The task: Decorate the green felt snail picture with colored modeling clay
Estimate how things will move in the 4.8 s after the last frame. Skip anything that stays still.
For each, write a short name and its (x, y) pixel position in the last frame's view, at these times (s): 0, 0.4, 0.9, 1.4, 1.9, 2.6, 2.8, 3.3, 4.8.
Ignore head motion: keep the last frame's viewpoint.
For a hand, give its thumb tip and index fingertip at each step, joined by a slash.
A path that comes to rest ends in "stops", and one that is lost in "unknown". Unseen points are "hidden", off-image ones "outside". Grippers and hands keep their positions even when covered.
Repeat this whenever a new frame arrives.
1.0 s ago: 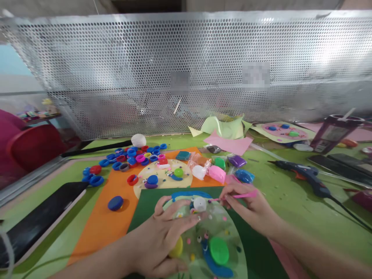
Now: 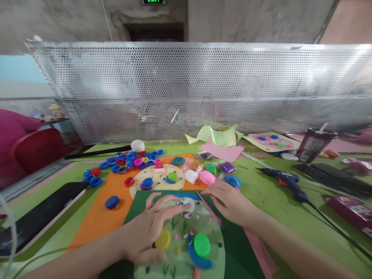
left hand: (167, 268)/(183, 210) outside/(190, 221) outside/(197, 230) outside/(193, 227) outside/(197, 230) (163, 268)/(175, 198) (160, 259)/(172, 197) (159, 201)/(164, 190) (164, 208)/(170, 193)
right hand: (214, 196)/(201, 195) (208, 200)/(203, 202) (207, 203)/(202, 206) (205, 207)/(200, 207) (205, 207)/(201, 209) (208, 213)/(191, 206) (212, 217)/(188, 212) (208, 205)/(196, 198) (217, 180)/(212, 173)

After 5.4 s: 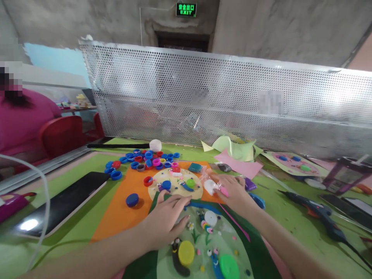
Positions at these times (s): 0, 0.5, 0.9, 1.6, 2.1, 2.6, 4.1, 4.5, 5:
bag of purple clay: (249, 184) (249, 184) (249, 182) (215, 209) (208, 220) (201, 235) (218, 237) stops
left hand: (186, 215)/(193, 201) (187, 215)/(193, 202) (187, 215)/(192, 201) (189, 211)/(190, 214) (201, 237)/(198, 196) (206, 266)/(216, 211) (195, 236)/(178, 187) (190, 243)/(160, 190) (191, 222)/(160, 174)
right hand: (217, 187)/(213, 178) (246, 178)/(248, 173) (247, 181)/(250, 179) (226, 220)/(208, 197) (225, 229)/(204, 207) (199, 256)/(212, 265) (210, 243)/(205, 223) (210, 251)/(204, 234) (212, 247)/(207, 229)

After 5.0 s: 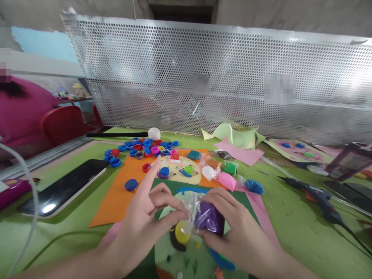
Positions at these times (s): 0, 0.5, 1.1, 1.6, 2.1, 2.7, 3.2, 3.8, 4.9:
bag of purple clay: (209, 218) (211, 203) (204, 211) (205, 217) (202, 220) (206, 214) (207, 209) (202, 217) (206, 212)
left hand: (183, 205)/(152, 160) (188, 217)/(183, 205) (172, 213)/(178, 188) (188, 224)/(180, 171) (183, 218)/(180, 177) (179, 195)/(174, 165) (176, 207)/(181, 178) (184, 216)/(185, 173) (187, 221)/(183, 215)
right hand: (205, 227)/(200, 211) (203, 216)/(207, 193) (202, 223)/(199, 210) (204, 227)/(195, 212) (200, 230)/(193, 218) (200, 223)/(196, 208) (203, 217)/(200, 209) (199, 226)/(195, 213) (201, 219)/(204, 217)

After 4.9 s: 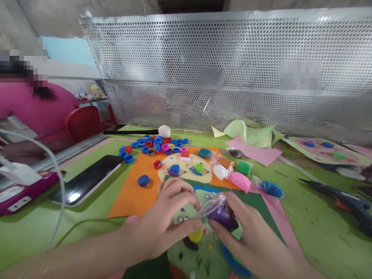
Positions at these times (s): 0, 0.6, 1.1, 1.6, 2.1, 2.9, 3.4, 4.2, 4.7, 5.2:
bag of purple clay: (221, 214) (224, 243) (223, 266) (256, 186) (257, 181) stops
small piece of purple clay: hidden hidden hidden (193, 196) (186, 201) hidden hidden (205, 225) hidden hidden
left hand: (200, 221)/(196, 214) (199, 222)/(196, 227) (204, 235)/(194, 245) (192, 193)/(180, 160) (195, 203)/(188, 175) (198, 207)/(202, 208) (199, 212)/(205, 212) (201, 226)/(199, 181) (213, 265)/(226, 209) outside/(227, 206)
right hand: (215, 220)/(217, 218) (223, 218)/(225, 239) (213, 232)/(218, 253) (253, 168)/(254, 178) (257, 166)/(261, 158) (240, 181)/(236, 169) (235, 188)/(230, 175) (208, 229)/(208, 201) (223, 230)/(208, 199) (224, 230)/(208, 194)

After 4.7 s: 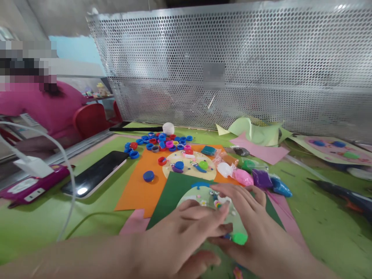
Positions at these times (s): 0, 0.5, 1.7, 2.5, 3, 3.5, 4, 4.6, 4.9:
left hand: (218, 258)/(232, 203) (225, 274)/(233, 201) (241, 274)/(264, 220) (210, 231)/(216, 187) (225, 217)/(210, 180) (221, 217)/(210, 183) (214, 210)/(209, 181) (215, 211)/(206, 182) (214, 206)/(204, 182)
right hand: (227, 225)/(213, 194) (228, 225)/(213, 189) (219, 222)/(204, 197) (226, 230)/(217, 203) (217, 232)/(214, 204) (219, 224)/(215, 211) (222, 222)/(219, 213) (220, 221)/(219, 215) (228, 214)/(217, 212)

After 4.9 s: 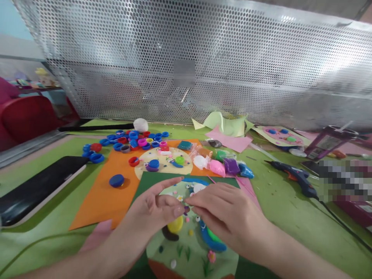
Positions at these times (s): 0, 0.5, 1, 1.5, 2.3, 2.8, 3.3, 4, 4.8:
small piece of purple clay: (187, 208) (188, 208) (200, 195) (200, 198) (200, 200) hidden hidden hidden hidden
left hand: (185, 202)/(178, 179) (186, 203)/(179, 180) (174, 182)/(178, 174) (183, 203)/(193, 185) (180, 201)/(188, 186) (190, 249)/(199, 190) (189, 255)/(198, 185) (190, 264)/(202, 191) (193, 267)/(204, 192)
right hand: (197, 208)/(188, 208) (195, 210)/(188, 209) (208, 196)/(204, 196) (209, 198)/(211, 202) (210, 201)/(209, 202) (209, 198)/(208, 201) (207, 199)/(210, 203) (210, 198)/(215, 203) (216, 197)/(212, 198)

